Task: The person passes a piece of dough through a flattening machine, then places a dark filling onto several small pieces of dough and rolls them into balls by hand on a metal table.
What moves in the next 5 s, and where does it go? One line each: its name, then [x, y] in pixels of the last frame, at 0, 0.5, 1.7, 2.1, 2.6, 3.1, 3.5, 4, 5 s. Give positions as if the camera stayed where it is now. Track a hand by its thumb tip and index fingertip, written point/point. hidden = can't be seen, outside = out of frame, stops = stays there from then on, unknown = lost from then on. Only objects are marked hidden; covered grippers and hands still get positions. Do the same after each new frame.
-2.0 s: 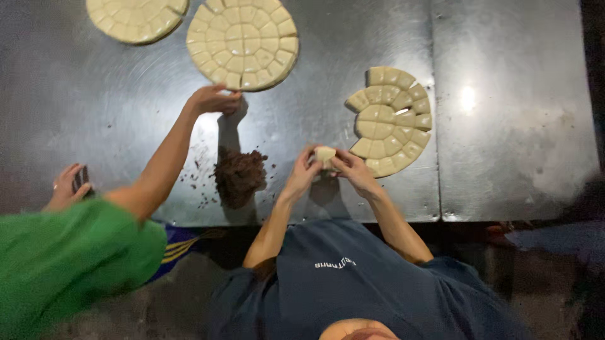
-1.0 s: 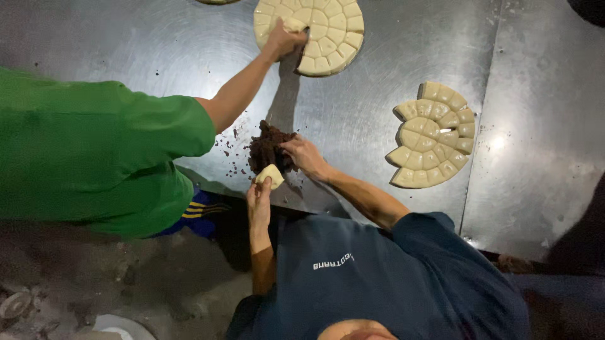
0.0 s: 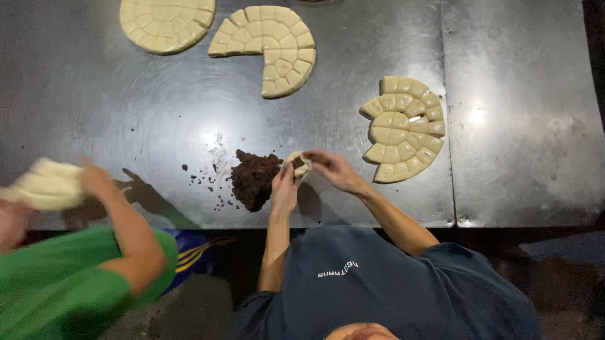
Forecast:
small dough piece: [298, 164] [313, 169] [319, 176] [328, 177] [324, 178] [328, 182] [377, 125] [443, 49] [443, 49]
small dough piece: [374, 153] [374, 153] [374, 153] [374, 153] [374, 153] [374, 153] [378, 154] [382, 156] [265, 209]
left hand: [289, 165]/[296, 161] [309, 169]/[312, 157] [295, 176]/[296, 173] [257, 180]/[257, 180] [251, 186]/[257, 178] [275, 187]/[278, 180] [360, 158]/[341, 137] [383, 163]/[375, 153] [265, 210]/[262, 204]
right hand: [312, 170]/[304, 154] [316, 168]/[313, 158] [318, 184]/[317, 174] [327, 178]/[331, 174] [308, 165]/[310, 152] [339, 186]/[333, 182] [372, 144]/[367, 127] [393, 153]/[390, 146] [258, 154]/[239, 162]

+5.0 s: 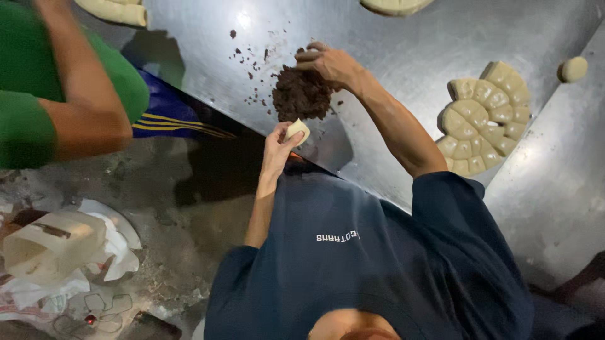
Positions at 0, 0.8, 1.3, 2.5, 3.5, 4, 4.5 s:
small dough piece: [297, 131] [340, 88] hidden [366, 127] [365, 143] [472, 81] outside
small dough piece: [460, 89] [460, 89] [460, 89] [460, 89] [460, 89] [460, 89] [474, 84]
left hand: [299, 134]/[295, 124] [339, 91]/[347, 88] [366, 122]/[369, 110] [380, 122]/[382, 122] [345, 103]/[349, 99] [403, 112]/[406, 107] [481, 87]/[479, 71]
right hand: [319, 67]/[295, 65] [353, 118]/[353, 87] [374, 125]/[378, 113] [386, 137]/[394, 124] [382, 143]/[385, 136] [523, 130]/[541, 113] [446, 151]/[443, 144]

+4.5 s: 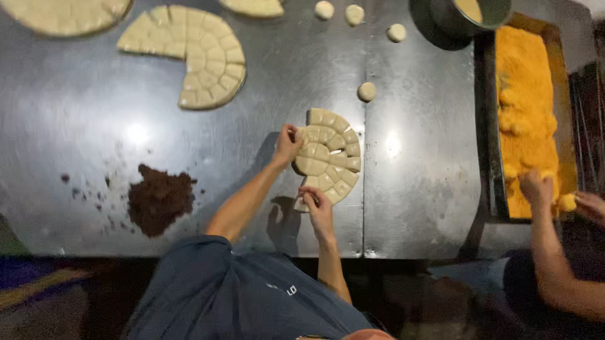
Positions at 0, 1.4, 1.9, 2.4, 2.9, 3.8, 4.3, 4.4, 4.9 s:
small dough piece: [299, 136] [170, 226] [223, 190] [217, 205] [199, 221] [249, 211] [247, 204] [250, 210] hidden
lump of dark filling: hidden [176, 196] [224, 189] [220, 203] hidden hidden hidden hidden hidden
left hand: [307, 135]/[298, 125] [166, 228]/[172, 223] [217, 190]/[225, 184] [213, 209]/[218, 192] [200, 213]/[203, 210] [188, 217]/[191, 205] [187, 206]/[190, 198] [203, 196]/[207, 189] [313, 168]/[301, 153]
right hand: [306, 196]/[302, 190] [180, 199]/[173, 188] [232, 204]/[231, 176] [226, 199]/[220, 194] [203, 226]/[200, 213] [255, 205]/[257, 207] [244, 191]/[243, 178] [255, 210]/[254, 201] [338, 167]/[340, 150]

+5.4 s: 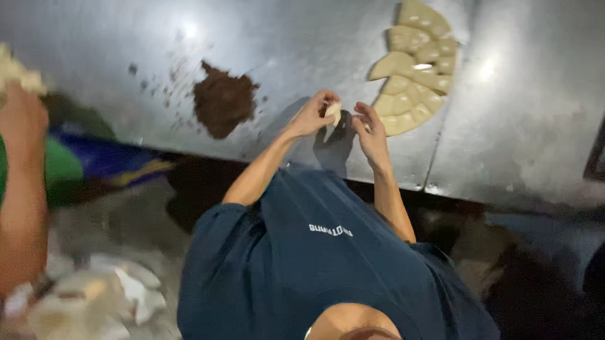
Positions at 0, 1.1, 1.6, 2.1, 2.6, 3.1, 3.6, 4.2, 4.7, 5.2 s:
small dough piece: [333, 113] [226, 113] [252, 105] [250, 115] [272, 96] [286, 102] [285, 120] [318, 125] [315, 117] [358, 115]
lump of dark filling: hidden [256, 78] [264, 100] [254, 110] [274, 94] hidden hidden hidden hidden hidden
left hand: [334, 117]/[338, 101] [225, 117]/[233, 112] [259, 107]/[267, 101] [237, 115]/[252, 107] [271, 95]/[268, 82] [223, 112]/[232, 103] [286, 115]/[285, 112] [267, 106]/[279, 93] [231, 110]/[236, 103] [362, 76]/[363, 63]
right hand: [353, 118]/[356, 104] [264, 83]/[251, 68] [274, 112]/[261, 99] [271, 96]/[272, 87] [277, 102]/[271, 83] [297, 115]/[291, 99] [288, 126]/[290, 115] [320, 122]/[322, 119] [312, 85]/[317, 76] [372, 119]/[370, 114]

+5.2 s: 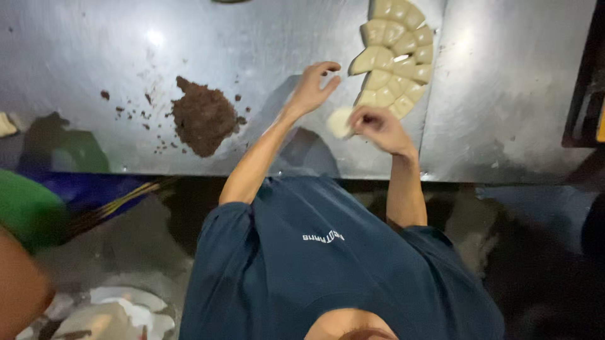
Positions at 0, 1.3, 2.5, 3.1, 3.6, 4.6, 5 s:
small dough piece: [362, 62] [220, 172] [245, 115] [270, 118] [260, 119] [311, 116] [311, 117]
lump of dark filling: hidden hidden [243, 116] [250, 119] [257, 121] hidden hidden
left hand: [338, 79]/[337, 66] [216, 173]/[218, 170] [233, 118]/[243, 111] [265, 118]/[268, 105] [239, 120]/[259, 108] [283, 111]/[287, 106] [249, 128]/[249, 123]
right hand: [354, 123]/[351, 118] [226, 131]/[221, 106] [273, 136]/[251, 132] [271, 120]/[266, 111] [265, 119]/[264, 108] [312, 115]/[314, 114] [288, 86]/[296, 78]

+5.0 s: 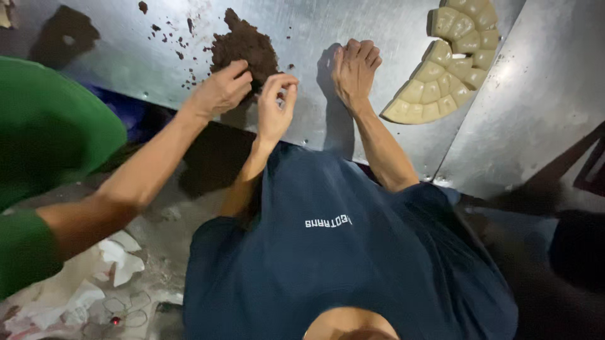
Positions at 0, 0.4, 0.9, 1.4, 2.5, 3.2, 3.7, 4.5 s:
small dough piece: [396, 110] [396, 110] [396, 110] [369, 123] [253, 100] [379, 42] stops
small dough piece: hidden hidden hidden hidden [400, 115] [408, 111] [328, 112] [370, 79]
small dough piece: hidden hidden hidden hidden [430, 111] [430, 109] [432, 170] [427, 156]
left hand: [293, 85]/[294, 80] [314, 101]/[316, 96] [386, 92]/[387, 83] [368, 130]/[368, 114] [246, 110]/[241, 94] [419, 116]/[404, 115] [326, 114]/[316, 104] [382, 140]/[399, 103]
right hand: [338, 52]/[348, 47] [355, 102]/[356, 88] [472, 72]/[481, 54] [399, 113]/[397, 108] [417, 127]/[420, 120] [425, 104]/[424, 112] [432, 175]/[438, 174] [415, 160]/[425, 150]

